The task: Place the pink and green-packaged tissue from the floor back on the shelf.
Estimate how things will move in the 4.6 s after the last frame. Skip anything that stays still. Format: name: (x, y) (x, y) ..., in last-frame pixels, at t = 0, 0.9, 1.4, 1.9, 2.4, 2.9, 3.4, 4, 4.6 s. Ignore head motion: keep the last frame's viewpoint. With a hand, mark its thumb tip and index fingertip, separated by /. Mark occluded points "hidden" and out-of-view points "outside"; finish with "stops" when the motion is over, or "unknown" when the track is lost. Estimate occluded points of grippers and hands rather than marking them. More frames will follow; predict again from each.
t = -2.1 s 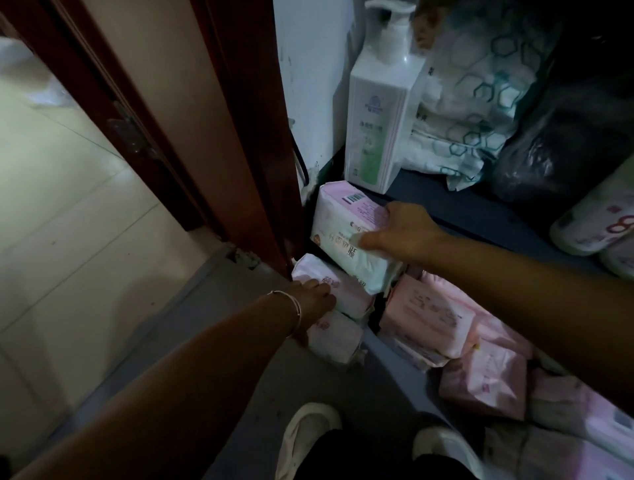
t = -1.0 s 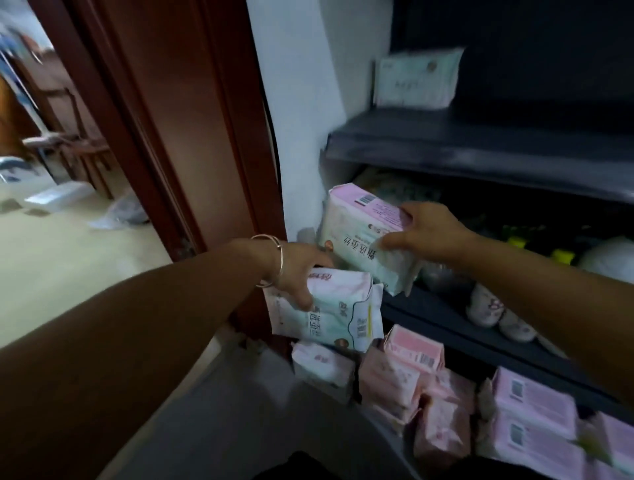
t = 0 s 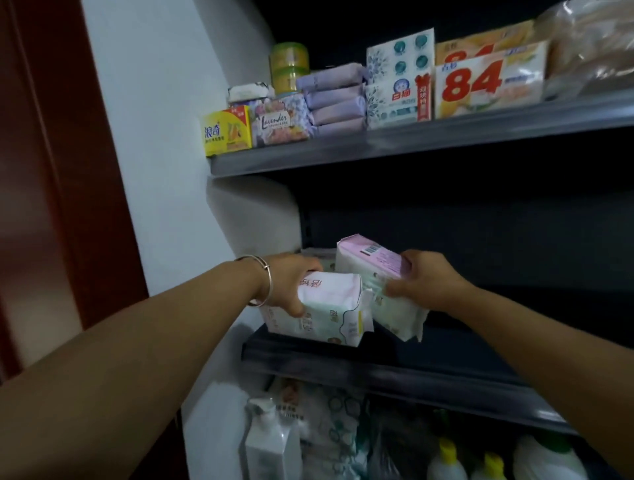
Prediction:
green and pink tissue pack: (381, 285) (366, 273) (371, 276) (372, 270) (357, 281) (359, 271) (367, 263) (355, 255) (359, 253)
green and pink tissue pack: (319, 309) (326, 309) (322, 306) (325, 299) (322, 300) (322, 291) (310, 273) (315, 292) (317, 285)
left hand: (306, 312)/(320, 285) (331, 285)/(314, 281) (327, 305)/(305, 291) (314, 291)/(297, 286) (318, 292)/(316, 297) (309, 262)/(311, 287) (302, 276)/(292, 269) (299, 298)/(283, 258) (310, 311)/(315, 278)
right hand: (384, 288)/(395, 273) (372, 280)/(384, 258) (371, 284)/(391, 261) (371, 279)/(393, 255) (357, 287)/(376, 268) (362, 282)/(378, 259) (368, 271)/(387, 251) (361, 266)/(378, 239) (363, 263)/(380, 236)

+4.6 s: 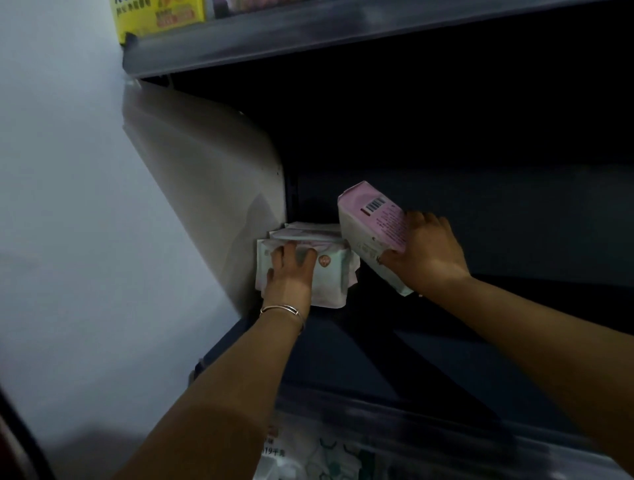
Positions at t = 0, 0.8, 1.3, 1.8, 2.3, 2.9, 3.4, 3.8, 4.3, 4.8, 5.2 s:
green and pink tissue pack: (374, 233) (324, 236) (314, 262) (315, 253) (313, 272) (283, 284) (321, 297) (345, 319) stops
green and pink tissue pack: (309, 273) (287, 260) stops
left hand: (298, 308)/(306, 264) (334, 276)/(325, 245) (280, 281)/(287, 224) (271, 285)/(275, 246) (289, 272)/(268, 228) (254, 242)/(243, 263) (260, 310)/(263, 289) (247, 381)/(263, 354) outside outside outside
right hand: (381, 247)/(405, 209) (341, 254)/(350, 236) (353, 217)/(334, 245) (337, 264)/(363, 226) (361, 252)/(336, 285) (301, 319)/(317, 284) (341, 317)/(363, 305) (353, 376)/(352, 338) outside outside outside

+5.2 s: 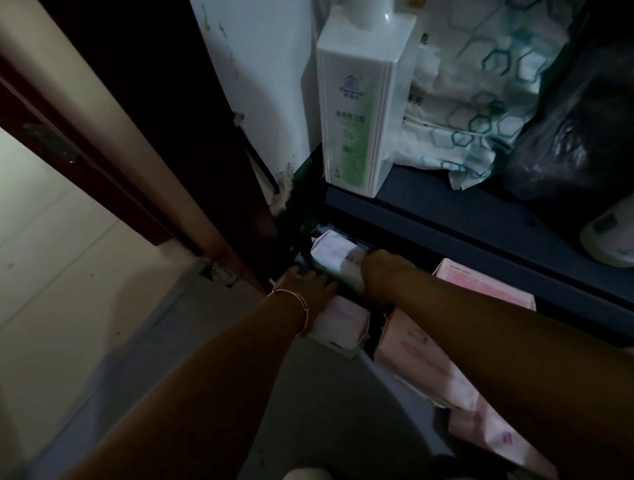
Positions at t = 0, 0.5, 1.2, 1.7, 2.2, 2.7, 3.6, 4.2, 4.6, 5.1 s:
green and pink tissue pack: (335, 323) (328, 306) hidden hidden hidden hidden hidden hidden hidden hidden
green and pink tissue pack: (340, 259) (339, 228) hidden hidden hidden hidden hidden hidden hidden outside
left hand: (305, 322)/(336, 279) (301, 306)/(331, 254) unknown
right hand: (363, 287)/(369, 261) (351, 248)/(379, 245) unknown

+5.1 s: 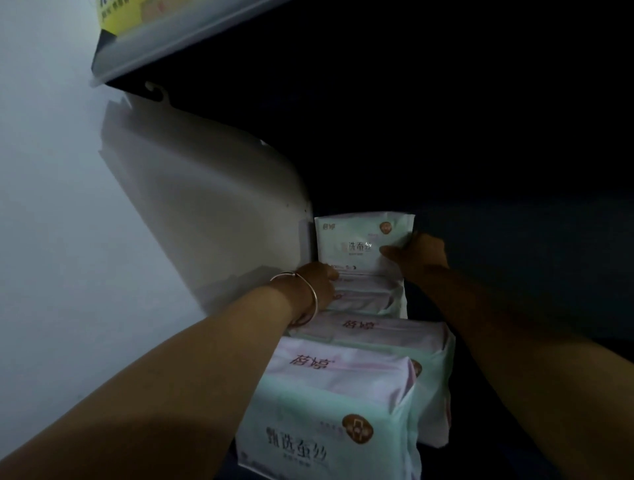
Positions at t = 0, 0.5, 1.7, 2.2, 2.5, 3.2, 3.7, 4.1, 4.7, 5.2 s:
small pink tissue pack: hidden hidden hidden hidden hidden hidden hidden hidden (607, 390) (588, 368)
left hand: (329, 283)/(334, 267) (366, 285)/(365, 272) unknown
right hand: (381, 249)/(405, 242) (437, 308)/(431, 289) unknown

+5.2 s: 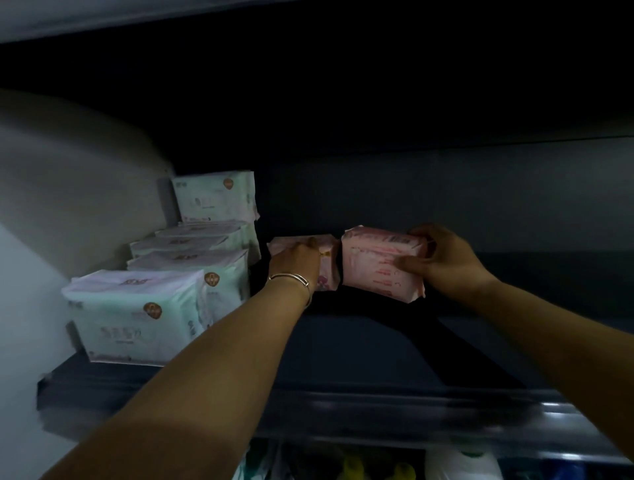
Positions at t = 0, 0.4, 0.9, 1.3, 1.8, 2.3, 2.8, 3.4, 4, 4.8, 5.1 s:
small pink tissue pack: (305, 262) (311, 245) (310, 240) (309, 231) stops
small pink tissue pack: (383, 263) (375, 257) (370, 253) (363, 253) (353, 269) (355, 252) (335, 251) (313, 258) (316, 243) stops
left hand: (309, 254)/(310, 242) (317, 235)/(309, 234) (336, 229)/(327, 228) (330, 190)/(349, 225) (334, 255)/(329, 212) (351, 252)/(345, 237) (298, 283)/(300, 278) (298, 282)/(300, 277) (276, 356)/(288, 325) outside outside
right hand: (393, 259)/(404, 230) (386, 252)/(395, 226) (379, 248)/(387, 224) (382, 267)/(384, 222) (382, 256)/(389, 246) (368, 258)/(382, 249) (342, 254)/(347, 222) (317, 259)/(321, 225) (348, 365)/(340, 338) outside outside

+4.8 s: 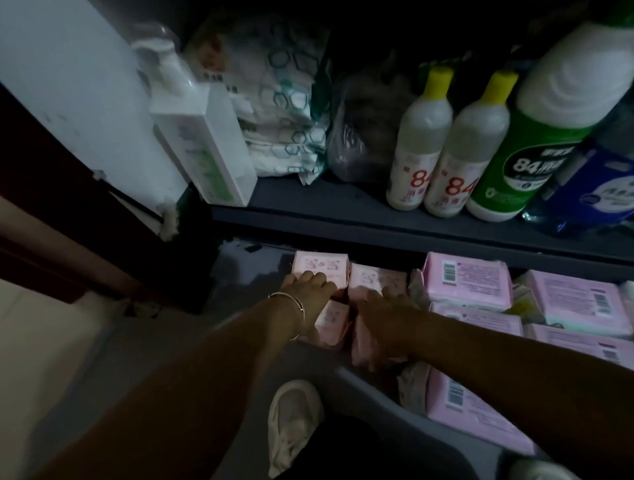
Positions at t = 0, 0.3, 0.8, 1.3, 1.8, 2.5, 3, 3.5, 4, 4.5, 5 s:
small pink tissue pack: (328, 324) (335, 316) (310, 291) hidden hidden outside hidden hidden hidden hidden hidden
small pink tissue pack: (369, 342) (366, 342) (385, 306) hidden hidden outside outside hidden hidden outside outside
left hand: (317, 332)/(335, 286) (327, 317)/(337, 286) (308, 302)/(315, 263) outside outside outside outside unknown
right hand: (372, 363)/(355, 298) (368, 353)/(350, 298) (363, 301)/(361, 247) outside unknown

